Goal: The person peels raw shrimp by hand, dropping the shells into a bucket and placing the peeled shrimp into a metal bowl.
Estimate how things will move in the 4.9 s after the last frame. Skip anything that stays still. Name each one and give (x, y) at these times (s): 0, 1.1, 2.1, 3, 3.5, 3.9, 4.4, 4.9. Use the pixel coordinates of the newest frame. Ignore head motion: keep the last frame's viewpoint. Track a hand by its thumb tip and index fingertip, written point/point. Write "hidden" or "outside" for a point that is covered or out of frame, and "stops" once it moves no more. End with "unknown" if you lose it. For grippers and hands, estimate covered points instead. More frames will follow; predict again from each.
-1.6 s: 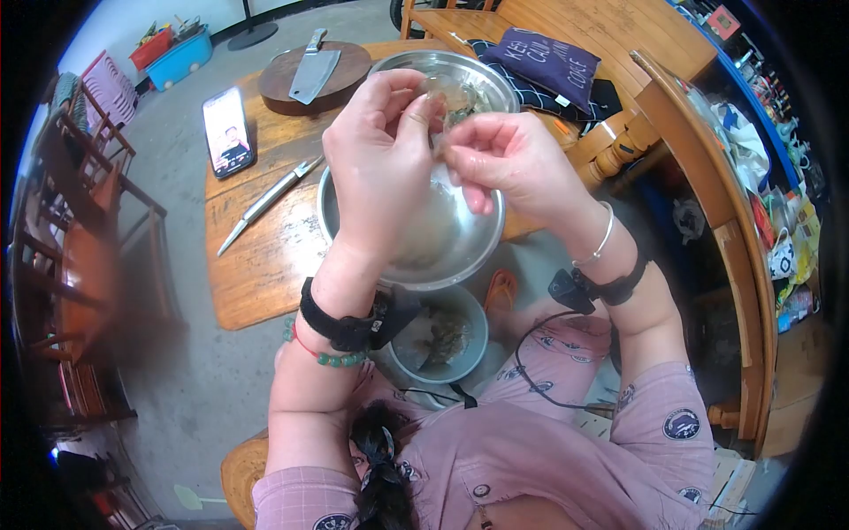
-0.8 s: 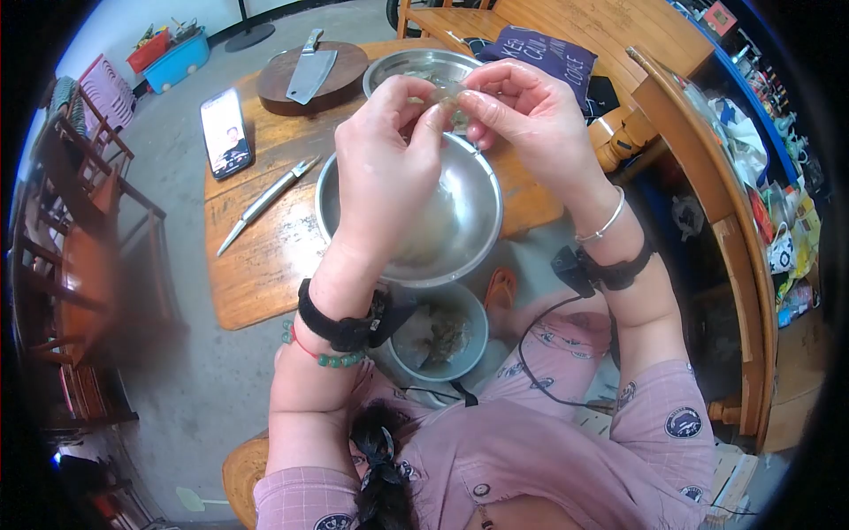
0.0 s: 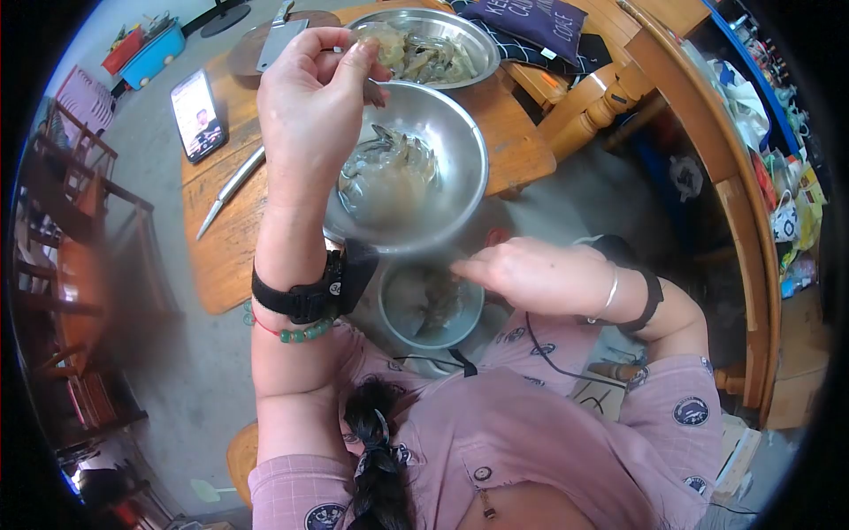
raw shrimp: (382, 50) (375, 68) (405, 74) (431, 95) (424, 94) (423, 99) stops
left hand: (371, 41)/(365, 42) (380, 48)/(376, 48) (392, 68)/(393, 65) (413, 90)/(418, 89) (414, 92)/(415, 99) (418, 95)/(424, 110) (424, 87)/(431, 98) (421, 84)/(431, 99)
right hand: (491, 289)/(479, 272) (449, 244)/(434, 194) (492, 263)/(485, 246) (436, 104)/(429, 79) (442, 93)/(433, 67) (437, 107)/(443, 93) (438, 97)/(437, 85) (436, 97)/(431, 79)

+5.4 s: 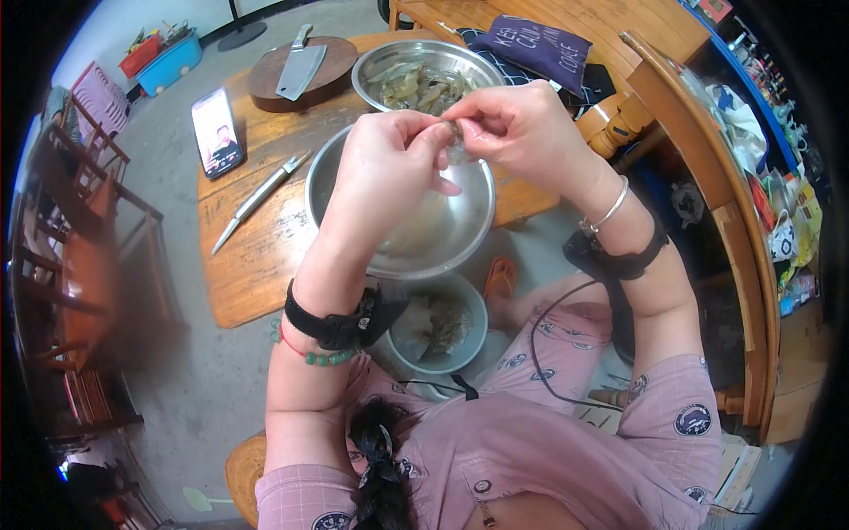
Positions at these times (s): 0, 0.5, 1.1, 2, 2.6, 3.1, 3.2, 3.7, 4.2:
raw shrimp: (455, 140) (453, 127) (454, 124) (456, 136) (469, 151) (477, 128) (465, 126) (447, 97) (443, 101)
left hand: (450, 124)/(455, 134) (443, 116)/(451, 132) (443, 110)/(453, 129) (450, 117)/(457, 129) (455, 134)/(464, 139) (457, 126)/(461, 113) (451, 123)/(454, 105) (421, 94)/(422, 84) (432, 102)/(423, 91)
right hand: (465, 124)/(457, 118) (468, 129)/(456, 109) (473, 118)/(458, 96) (469, 122)/(459, 106) (476, 129)/(468, 122) (492, 104)/(471, 115) (491, 111)/(467, 120) (489, 87)/(467, 86) (462, 110)/(460, 97)

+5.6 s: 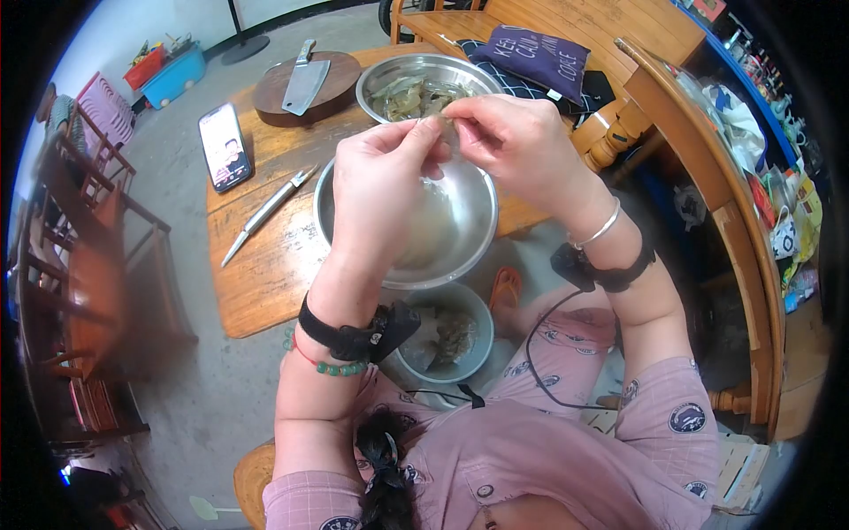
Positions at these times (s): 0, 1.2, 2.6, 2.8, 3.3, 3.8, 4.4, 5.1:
raw shrimp: (446, 130) (446, 132) (472, 149) (471, 147) (447, 119) (452, 140) (469, 148) (490, 179)
left hand: (437, 123)/(444, 132) (439, 122)/(443, 123) (461, 144)/(457, 137) (463, 144)/(456, 130) (438, 121)/(433, 110) (449, 135)/(443, 127) (456, 140)/(448, 129) (473, 178)/(471, 152)
right hand: (458, 128)/(461, 116) (453, 124)/(455, 114) (474, 122)/(468, 125) (476, 120)/(469, 126) (473, 123)/(455, 93) (462, 138)/(463, 124) (480, 124)/(465, 127) (498, 156)/(492, 162)

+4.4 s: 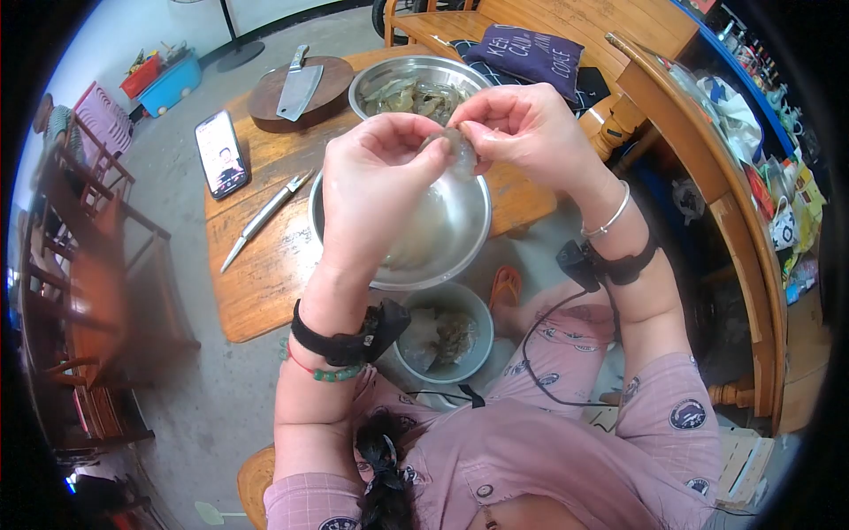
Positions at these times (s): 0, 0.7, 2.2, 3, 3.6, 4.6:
raw shrimp: (456, 148) (479, 178) (456, 170) (475, 177) (467, 178) (458, 178)
left hand: (443, 140)/(435, 130) (462, 178)/(459, 152) (448, 161)/(438, 147) (458, 167)/(455, 152) (461, 170)/(451, 154) (454, 168)/(443, 154)
right hand: (466, 124)/(452, 127) (486, 155)/(480, 162) (477, 163)/(472, 149) (486, 164)/(476, 155) (486, 180)/(476, 159) (473, 179)/(475, 167)

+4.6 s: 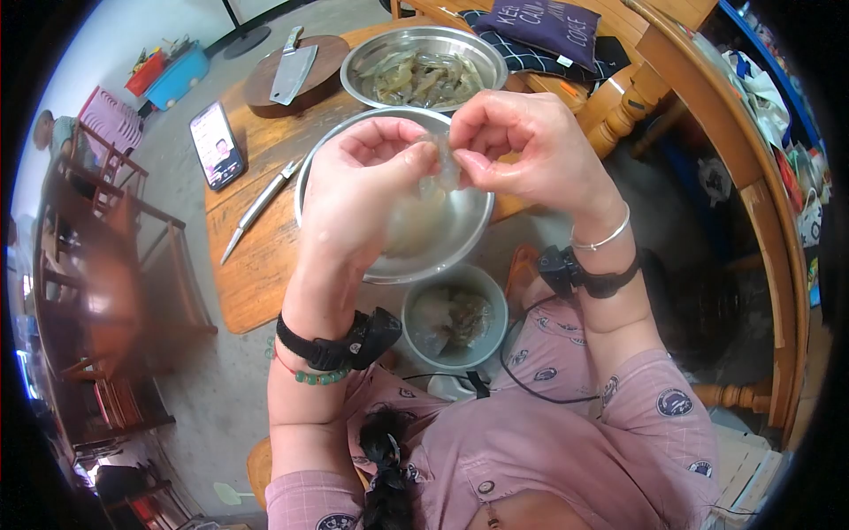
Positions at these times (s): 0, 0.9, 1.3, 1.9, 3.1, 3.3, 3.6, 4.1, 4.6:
raw shrimp: (442, 159) (447, 154) (452, 158) (457, 155) (455, 153) (463, 156) (409, 114) (410, 106) (435, 112)
left hand: (435, 148)/(424, 131) (426, 146)/(420, 128) (430, 153)/(427, 133) (444, 155)/(437, 124) (428, 158)/(433, 136) (437, 162)/(435, 138) (397, 119)/(386, 108) (385, 111)/(384, 91) (411, 125)/(404, 108)
right hand: (460, 159)/(462, 145) (461, 141)/(466, 130) (468, 153)/(466, 142) (474, 145)/(468, 146) (468, 124)/(457, 127) (469, 125)/(458, 127) (462, 142)/(455, 140) (450, 132)/(435, 149) (432, 127)/(423, 114)

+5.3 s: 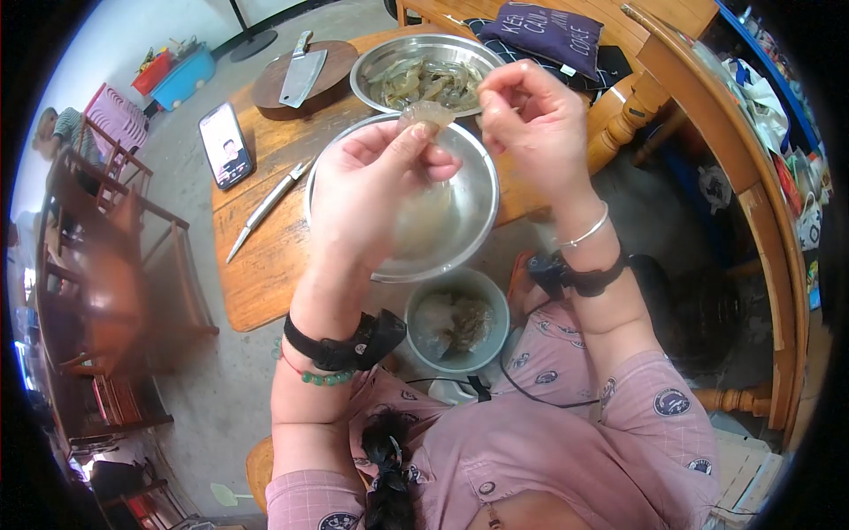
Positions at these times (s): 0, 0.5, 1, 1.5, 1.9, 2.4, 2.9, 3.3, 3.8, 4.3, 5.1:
raw shrimp: (426, 115) (429, 108) (436, 113) (438, 114) (443, 108) (452, 120) (457, 142) (463, 176) (440, 167) (438, 159) (442, 156)
left hand: (420, 125)/(431, 128) (407, 119)/(434, 116) (430, 139)/(447, 134) (432, 133)/(444, 128) (430, 126)/(435, 108) (430, 130)/(443, 113) (433, 140)/(444, 150) (442, 170)/(446, 190) (422, 160)/(433, 167) (418, 153)/(422, 151) (428, 140)/(423, 128)
right hand: (480, 102)/(479, 97) (457, 133)/(445, 143) (446, 129)/(434, 128) (443, 156)/(442, 150) (447, 126)/(430, 127) (448, 131)/(437, 127) (451, 149)/(451, 126) (459, 166)/(459, 149) (497, 111)/(471, 115) (445, 144)/(436, 153) (464, 133)/(448, 138)

